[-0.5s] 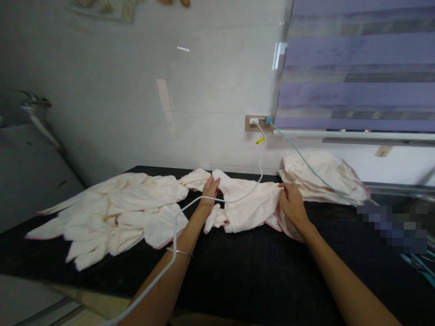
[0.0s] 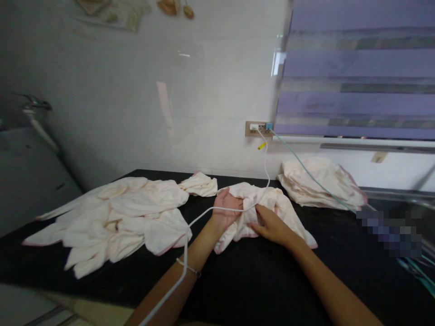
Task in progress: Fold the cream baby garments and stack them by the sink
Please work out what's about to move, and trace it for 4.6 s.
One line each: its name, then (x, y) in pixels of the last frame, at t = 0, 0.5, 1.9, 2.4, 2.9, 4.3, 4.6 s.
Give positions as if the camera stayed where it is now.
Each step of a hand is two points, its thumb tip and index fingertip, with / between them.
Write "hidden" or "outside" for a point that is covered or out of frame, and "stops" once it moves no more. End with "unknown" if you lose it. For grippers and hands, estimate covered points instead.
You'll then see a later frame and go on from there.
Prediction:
cream baby garment with pink trim: (262, 211) (262, 212) (252, 251) (253, 238) (255, 246) stops
left hand: (232, 187)/(245, 187) (239, 193)/(236, 185) (225, 206)/(222, 198) (220, 185)/(210, 182) (217, 195)/(208, 184) (241, 210)/(235, 202) (233, 202)/(233, 193)

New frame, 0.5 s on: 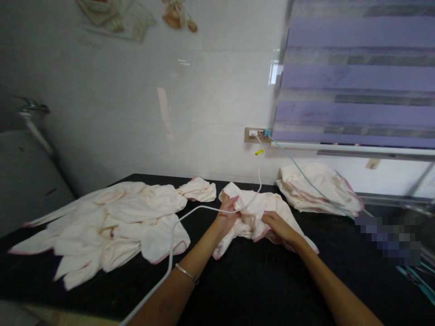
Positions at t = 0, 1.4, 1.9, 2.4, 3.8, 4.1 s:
cream baby garment with pink trim: (262, 217) (252, 258) (253, 244) (255, 252) stops
left hand: (239, 198)/(236, 190) (224, 211)/(221, 203) (220, 190)/(210, 187) (217, 200)/(207, 189) (240, 216)/(235, 207) (233, 208)/(233, 198)

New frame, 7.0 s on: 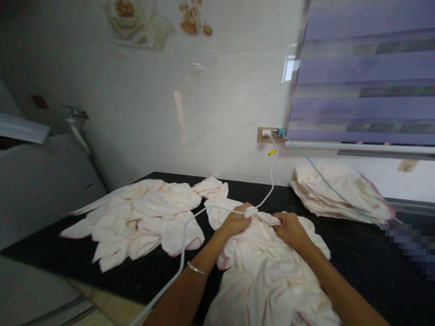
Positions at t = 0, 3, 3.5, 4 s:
cream baby garment with pink trim: (265, 267) (282, 264) (275, 260) (278, 260)
left hand: (251, 218)/(254, 213) (269, 228)/(272, 227) (249, 199)/(244, 204) unknown
right hand: (277, 226)/(270, 223) (280, 204)/(273, 206) (276, 219)/(272, 211) (291, 198)/(284, 206)

